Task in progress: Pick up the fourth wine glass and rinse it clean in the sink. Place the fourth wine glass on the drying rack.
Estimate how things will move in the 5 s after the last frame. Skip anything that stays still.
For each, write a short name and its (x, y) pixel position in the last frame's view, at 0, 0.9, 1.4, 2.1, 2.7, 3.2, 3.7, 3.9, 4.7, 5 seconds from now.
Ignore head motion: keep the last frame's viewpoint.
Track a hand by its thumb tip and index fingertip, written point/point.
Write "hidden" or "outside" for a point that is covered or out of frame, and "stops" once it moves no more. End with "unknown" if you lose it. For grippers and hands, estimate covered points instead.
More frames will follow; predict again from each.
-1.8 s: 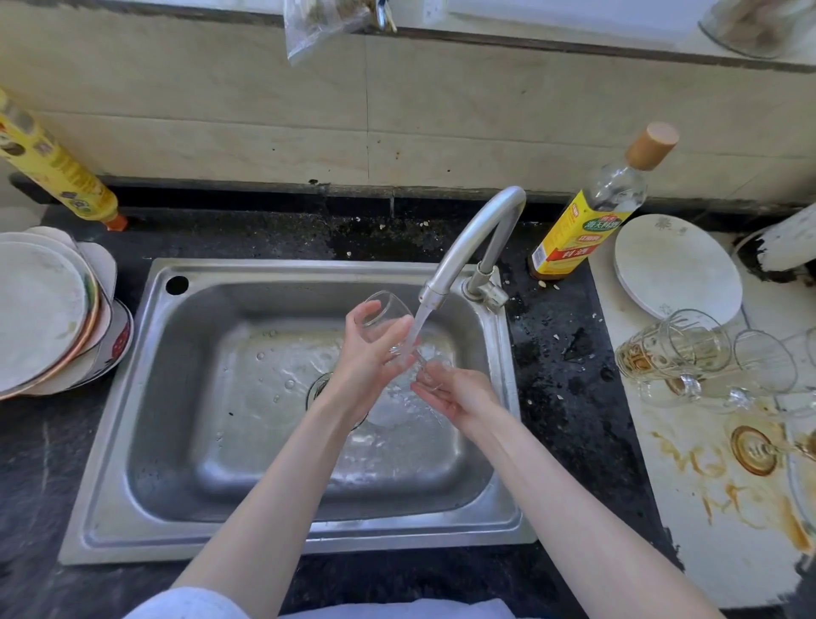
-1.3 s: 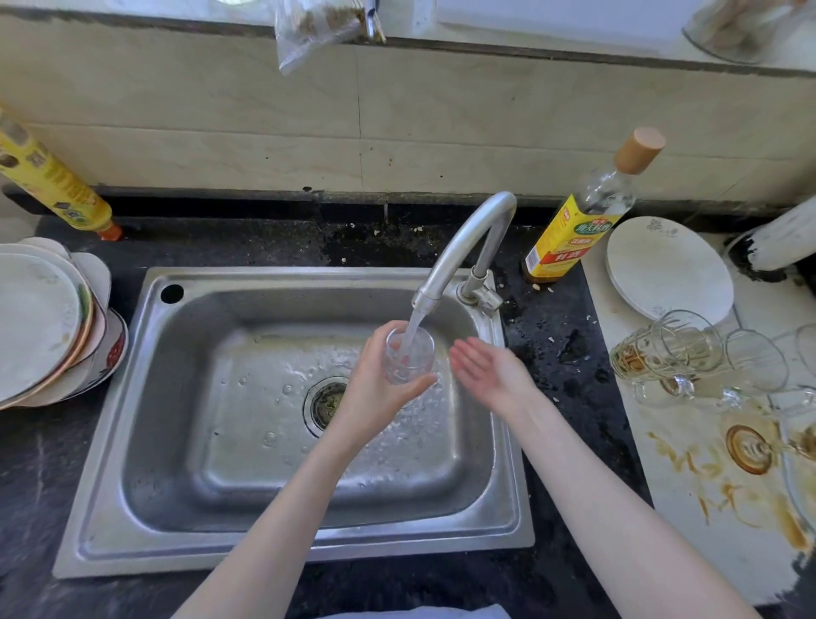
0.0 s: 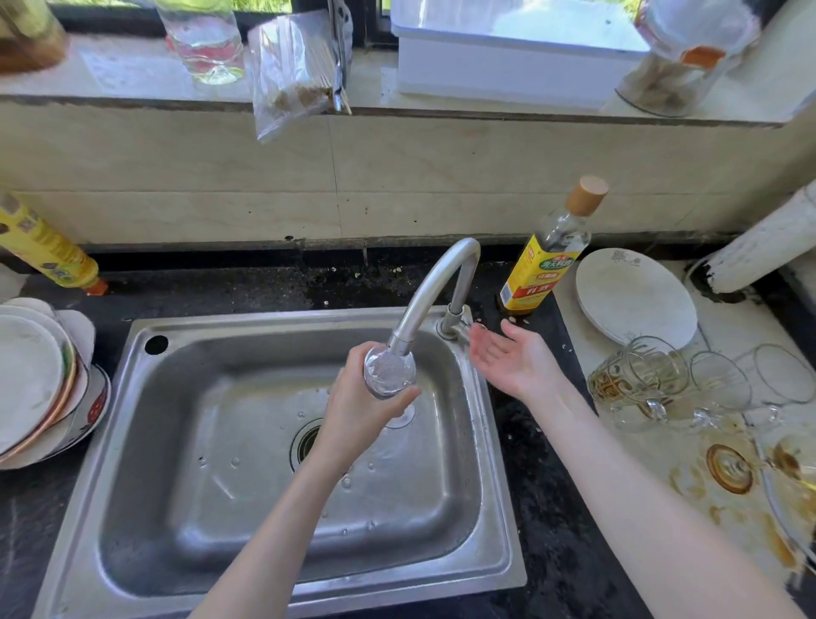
small clear wine glass: (391, 378) (396, 411) (463, 440) outside hidden hidden hidden hidden hidden hidden
left hand: (418, 390)/(392, 351) (403, 441)/(377, 395) (432, 478)/(420, 419) outside unknown
right hand: (491, 321)/(469, 327) (427, 378)/(425, 381) (460, 437)/(456, 440) outside unknown

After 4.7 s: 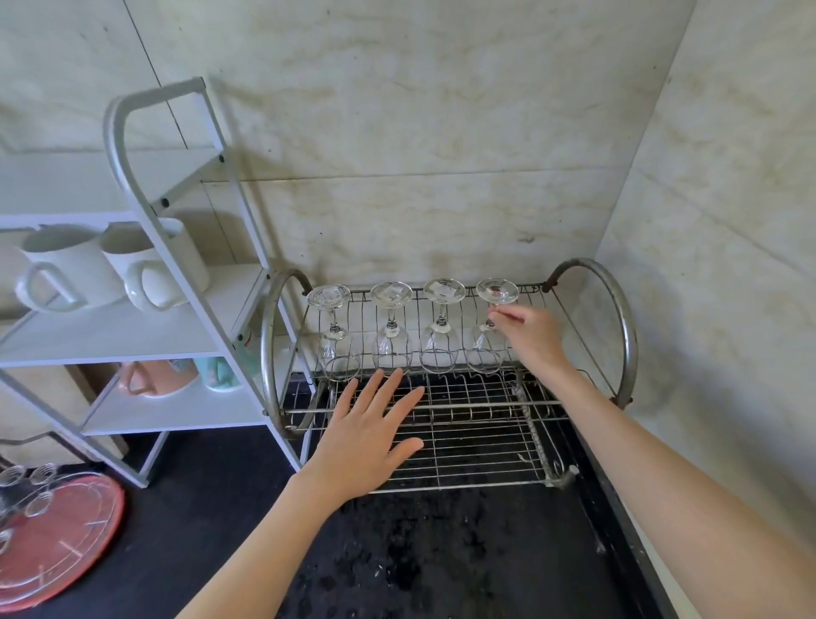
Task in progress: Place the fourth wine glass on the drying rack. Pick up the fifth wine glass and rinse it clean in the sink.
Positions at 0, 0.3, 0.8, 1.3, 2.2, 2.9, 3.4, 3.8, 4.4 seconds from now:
left hand: (420, 427)/(407, 400) (416, 433)/(421, 373) outside unknown
right hand: (490, 315)/(490, 307) (484, 332)/(503, 315) outside/(285, 563) unknown

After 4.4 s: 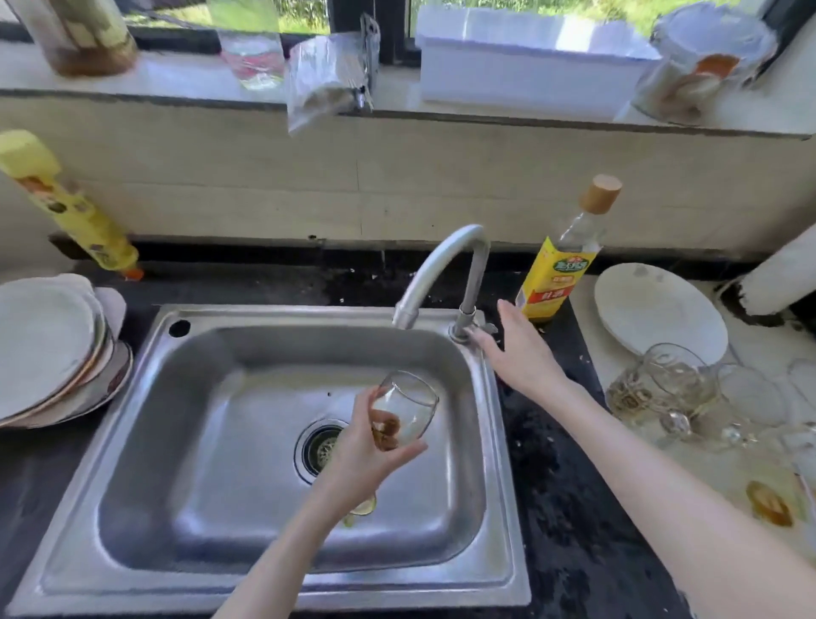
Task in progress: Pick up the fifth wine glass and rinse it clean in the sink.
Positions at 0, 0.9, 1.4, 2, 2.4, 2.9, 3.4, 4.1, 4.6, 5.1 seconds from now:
larger wine glass with barcode sticker: (393, 426) (382, 431) (389, 436) (393, 448) (394, 433) (388, 437) (387, 444) (372, 423) (380, 423) (391, 405)
left hand: (425, 444)/(393, 391) (409, 431)/(376, 397) (399, 406)/(400, 410) (362, 414)/(397, 434) (370, 378)/(371, 381) (388, 387)/(386, 400) (381, 402)/(388, 412) (383, 386)/(360, 405) (408, 433)/(376, 389) (377, 427)/(335, 384)
right hand: (476, 328)/(496, 300) (455, 404)/(463, 363) (398, 418)/(392, 421) (395, 432)/(379, 455) (404, 380)/(369, 413) (406, 392)/(375, 459) (406, 398)/(402, 454) (383, 407)/(374, 415) (405, 389)/(361, 399) (403, 368)/(402, 405)

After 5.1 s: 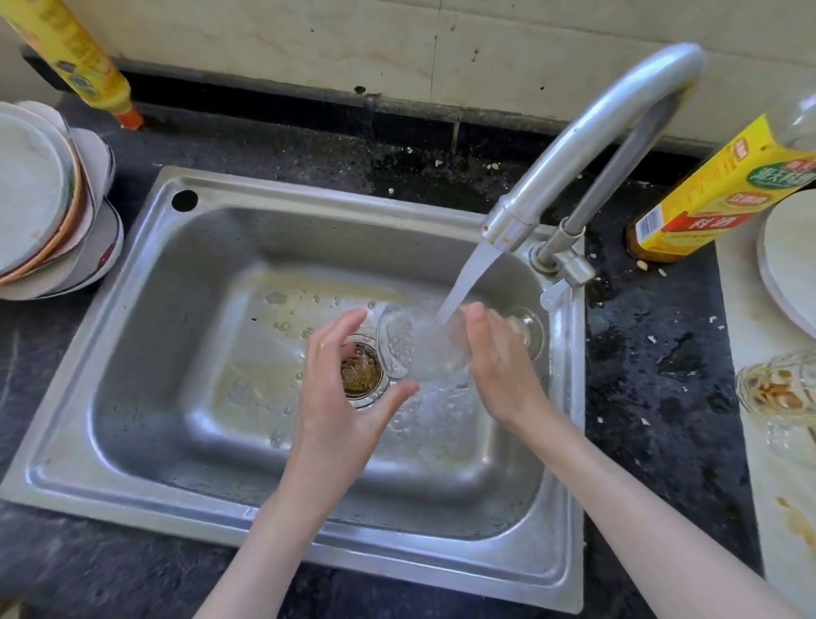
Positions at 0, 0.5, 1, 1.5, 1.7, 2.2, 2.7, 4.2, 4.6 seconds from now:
larger wine glass with barcode sticker: (440, 342) (456, 362) (449, 364) (453, 386) (447, 359) (445, 363) (450, 369) (449, 374) (438, 360)
left hand: (423, 379)/(371, 308) (412, 419)/(473, 396) (434, 407)/(469, 403) (424, 417)/(456, 417) (443, 387)/(434, 380) (446, 397)/(429, 381) (449, 409)/(443, 393) (430, 418)/(458, 418) (441, 397)/(432, 387)
right hand: (471, 302)/(455, 345) (469, 300)/(448, 362) (458, 316)/(428, 369) (460, 314)/(408, 384) (469, 331)/(426, 340) (449, 347)/(425, 333) (455, 332)/(421, 345) (451, 315)/(395, 356) (437, 351)/(416, 343)

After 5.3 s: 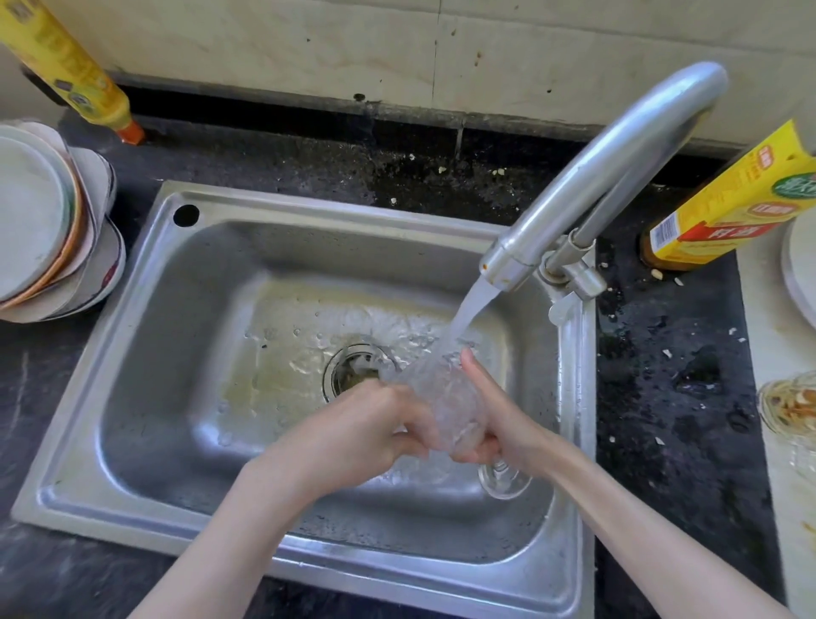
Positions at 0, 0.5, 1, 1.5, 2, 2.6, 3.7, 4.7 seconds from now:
larger wine glass with barcode sticker: (454, 413) (457, 410) (427, 411) (426, 382) (426, 387) (380, 367) (386, 360) (426, 370)
left hand: (427, 444)/(442, 444) (437, 428)/(424, 412) (421, 365)/(409, 343) (421, 319)/(450, 363) (437, 331)/(442, 355) (346, 316)/(386, 355) (345, 316)/(388, 347) (474, 390)/(421, 326)
right hand: (462, 344)/(420, 416) (466, 345)/(438, 432) (455, 365)/(408, 448) (440, 370)/(433, 431) (418, 388)/(430, 427) (436, 342)/(403, 367) (454, 346)/(417, 381) (435, 405)/(428, 401)

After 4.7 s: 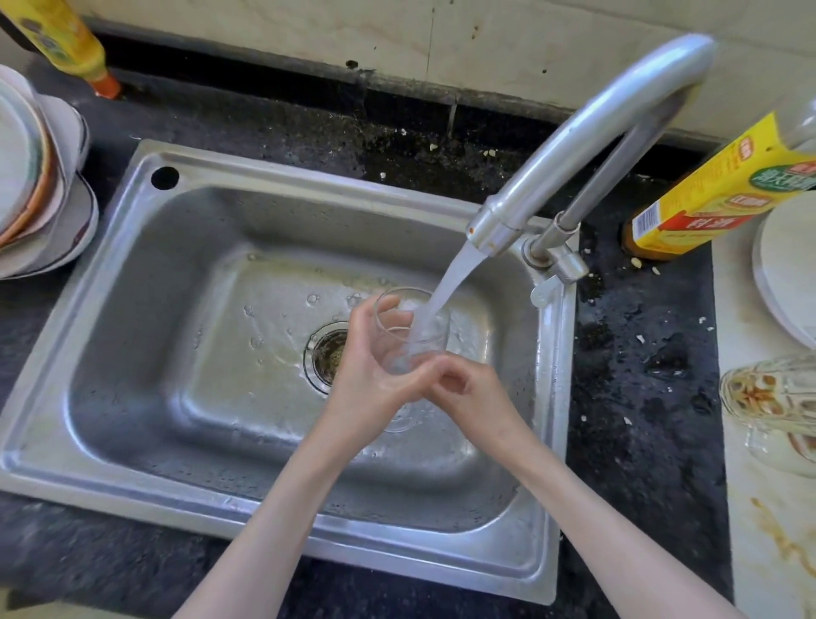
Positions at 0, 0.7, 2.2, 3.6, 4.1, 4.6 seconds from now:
larger wine glass with barcode sticker: (408, 345) (431, 342) (471, 292) (500, 390) (533, 612) hidden
metal faucet handle: (569, 265) (569, 265) (591, 259) (578, 255) (578, 255) hidden
left hand: (455, 364)/(406, 301) (468, 377)/(429, 293) (517, 339)/(479, 233) (478, 475)/(443, 355) outside/(472, 478) unknown
right hand: (416, 380)/(410, 375) (532, 309)/(515, 299) (646, 250)/(594, 266) (577, 328)/(545, 335) (547, 610)/(533, 612) unknown

